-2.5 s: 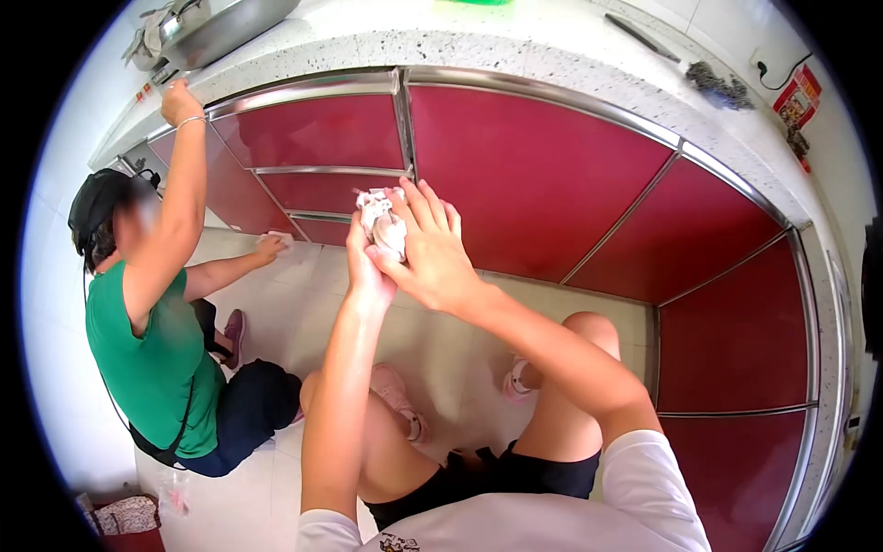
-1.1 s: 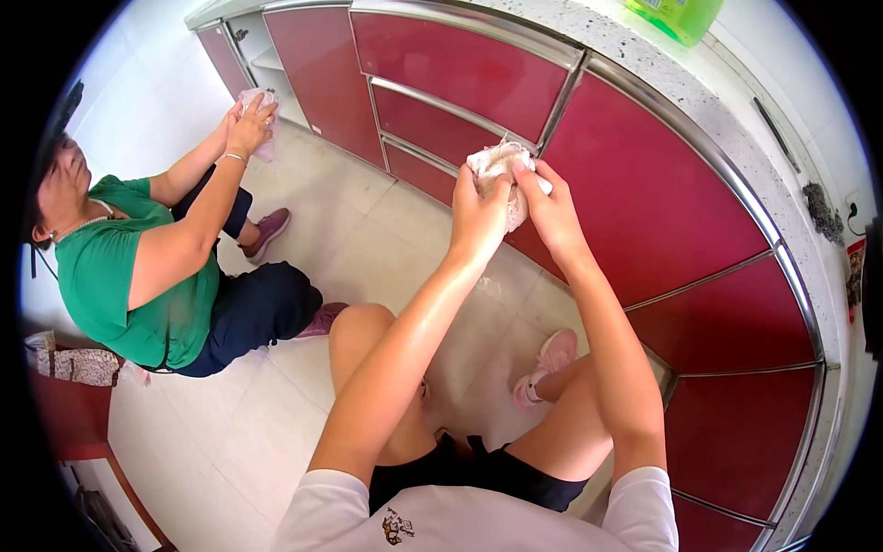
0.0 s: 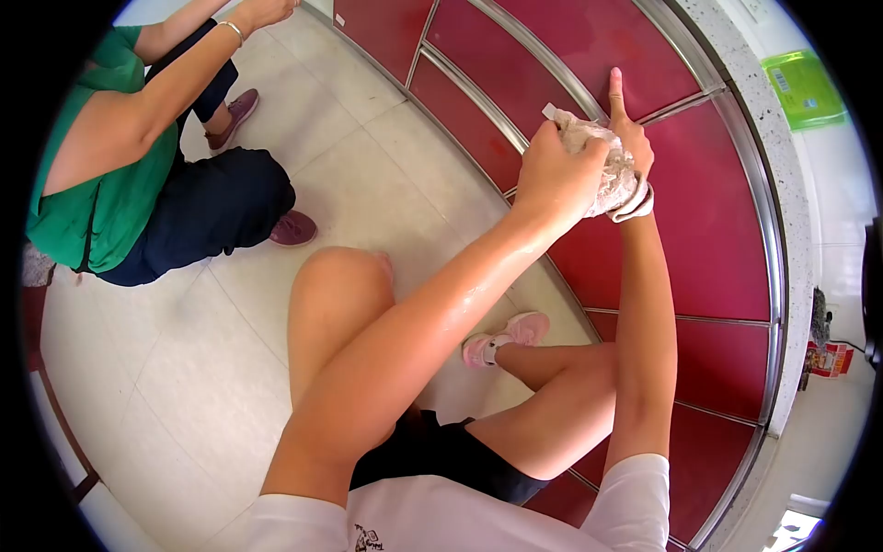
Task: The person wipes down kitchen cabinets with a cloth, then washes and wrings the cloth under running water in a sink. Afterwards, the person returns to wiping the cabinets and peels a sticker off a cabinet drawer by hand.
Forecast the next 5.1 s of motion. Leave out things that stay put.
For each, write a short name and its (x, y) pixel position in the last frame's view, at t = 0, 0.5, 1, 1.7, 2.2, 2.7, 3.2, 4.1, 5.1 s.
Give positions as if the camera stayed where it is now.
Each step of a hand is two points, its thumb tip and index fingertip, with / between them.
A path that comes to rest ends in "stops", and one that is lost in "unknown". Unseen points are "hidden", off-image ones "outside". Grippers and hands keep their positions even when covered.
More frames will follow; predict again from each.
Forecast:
crumpled whitish cleaning cloth: (604, 168) (604, 167) (590, 150) (594, 136) (559, 109) (506, 95) (520, 79) (595, 112) (529, 60)
red drawer with chrome handle: (604, 50) (604, 50) (604, 50) (622, 3) (626, 15) (655, 13) (653, 9) outside (598, 12)
left hand: (597, 142)/(579, 139) (605, 138)/(595, 134) (582, 109)/(577, 103) (594, 98)/(580, 87) (555, 63)/(551, 61) (498, 55)/(496, 56) (522, 45)/(517, 47) (590, 74)/(580, 67) (507, 17)/(511, 18)
right hand: (598, 127)/(615, 72) (591, 40)/(602, 61) (613, 35)/(619, 55) (682, 19)/(680, 21) (672, 31)/(657, 14) (676, 28)/(642, 24) (677, 28)/(646, 38) (679, 23)/(652, 9) (586, 40)/(591, 49)

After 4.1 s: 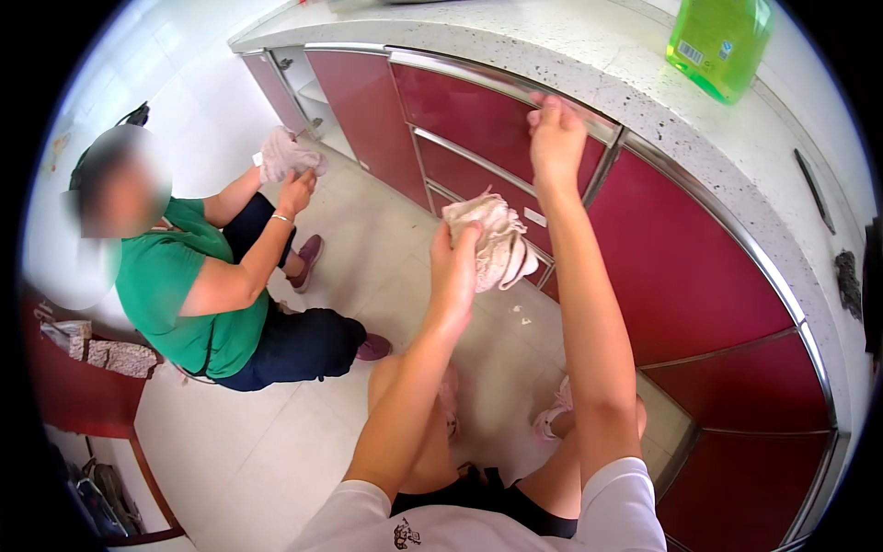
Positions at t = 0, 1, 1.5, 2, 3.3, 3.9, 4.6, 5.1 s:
crumpled whitish cleaning cloth: (494, 241) (435, 229) (435, 234) (484, 126) (562, 183) (569, 203) (526, 150) (537, 156)
left hand: (472, 220)/(477, 209) (404, 213)/(418, 199) (403, 214)/(417, 203) (472, 116)/(457, 114) (560, 180)/(525, 130) (569, 198)/(539, 147) (521, 135)/(503, 126) (534, 140)/(521, 132)
right hand: (551, 96)/(525, 100) (493, 166)/(505, 167) (505, 189)/(512, 191) (527, 352)/(540, 365) (589, 356)/(583, 356) (594, 354)/(587, 352) (603, 355)/(596, 348) (609, 357)/(603, 351)

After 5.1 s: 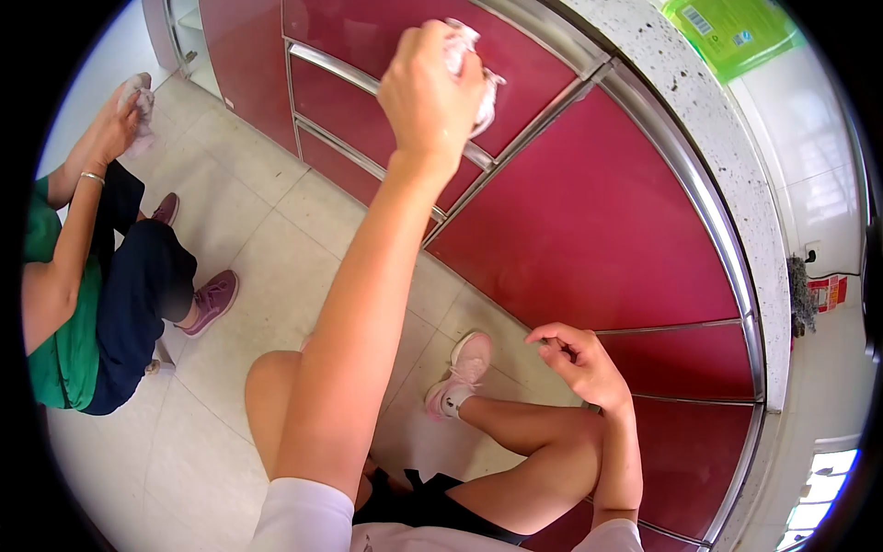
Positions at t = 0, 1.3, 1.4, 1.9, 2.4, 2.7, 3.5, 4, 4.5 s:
crumpled whitish cleaning cloth: (470, 75) (449, 80) (498, 112) (465, 102) (400, 143) (563, 261) (481, 406) (453, 430) (468, 443)
left hand: (471, 52)/(455, 38) (452, 53)/(425, 46) (512, 95)/(488, 78) (474, 75)/(447, 60) (390, 109)/(380, 112) (570, 223)/(566, 220) (438, 203)/(437, 198) (456, 184)/(450, 185) (459, 189)/(449, 186)
right hand: (542, 351)/(532, 343) (521, 366)/(507, 357) (519, 365)/(508, 355) (510, 374)/(501, 363) (498, 369)/(489, 349) (600, 259)/(571, 242) (490, 423)/(483, 379) (467, 443)/(452, 420) (483, 454)/(459, 424)

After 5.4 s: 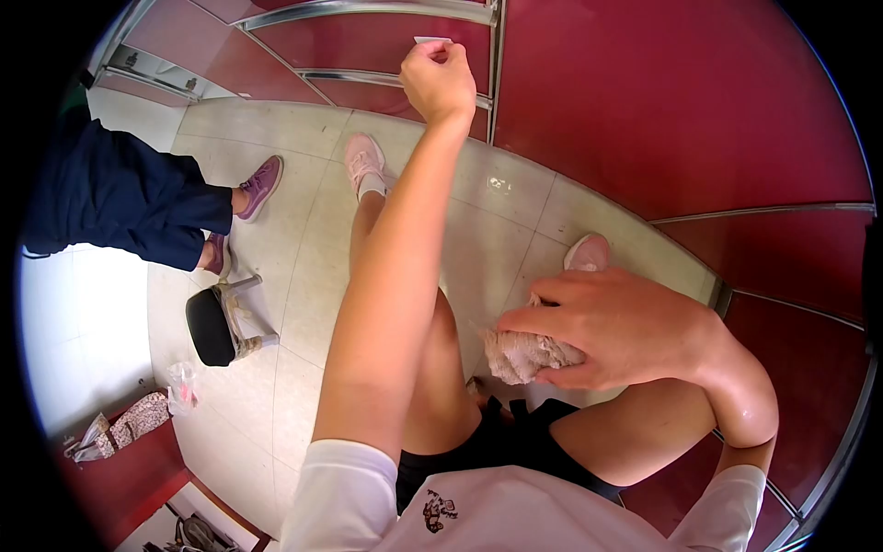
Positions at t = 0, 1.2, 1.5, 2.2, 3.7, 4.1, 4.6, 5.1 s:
crumpled whitish cleaning cloth: (531, 351) (536, 376) (540, 369) (544, 365) (547, 357) stops
small white sticker: (433, 43) (431, 41) (432, 41) (433, 41) (433, 42) (437, 47) (425, 53) (415, 72)
left hand: (455, 40)/(447, 44) (457, 44)/(452, 50) (456, 46)/(447, 51) (450, 44)/(444, 48) (444, 42)/(439, 53) (436, 53)/(430, 59) (414, 63)/(409, 64) (401, 77)/(397, 77)
right hand: (553, 372)/(521, 332) (559, 392)/(529, 352) (561, 388)/(527, 349) (563, 390)/(532, 340) (563, 379)/(532, 330) (560, 378)/(528, 330) (564, 377)/(537, 331) (559, 382)/(527, 332)

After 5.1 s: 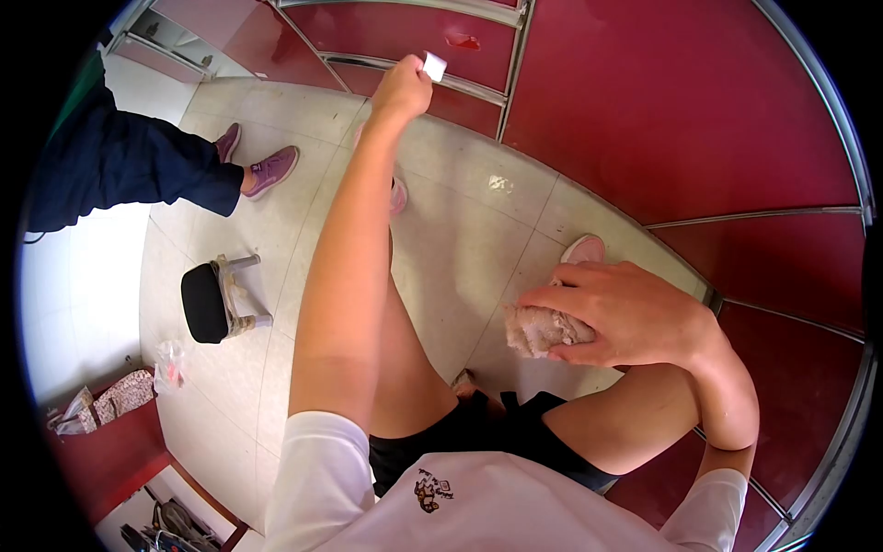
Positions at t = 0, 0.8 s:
crumpled whitish cleaning cloth: (548, 328) (570, 256)
small white sticker: (435, 66) (507, 78)
left hand: (424, 68)/(420, 68) (505, 78)/(508, 91)
right hand: (562, 353)/(533, 304) (570, 268)/(564, 219)

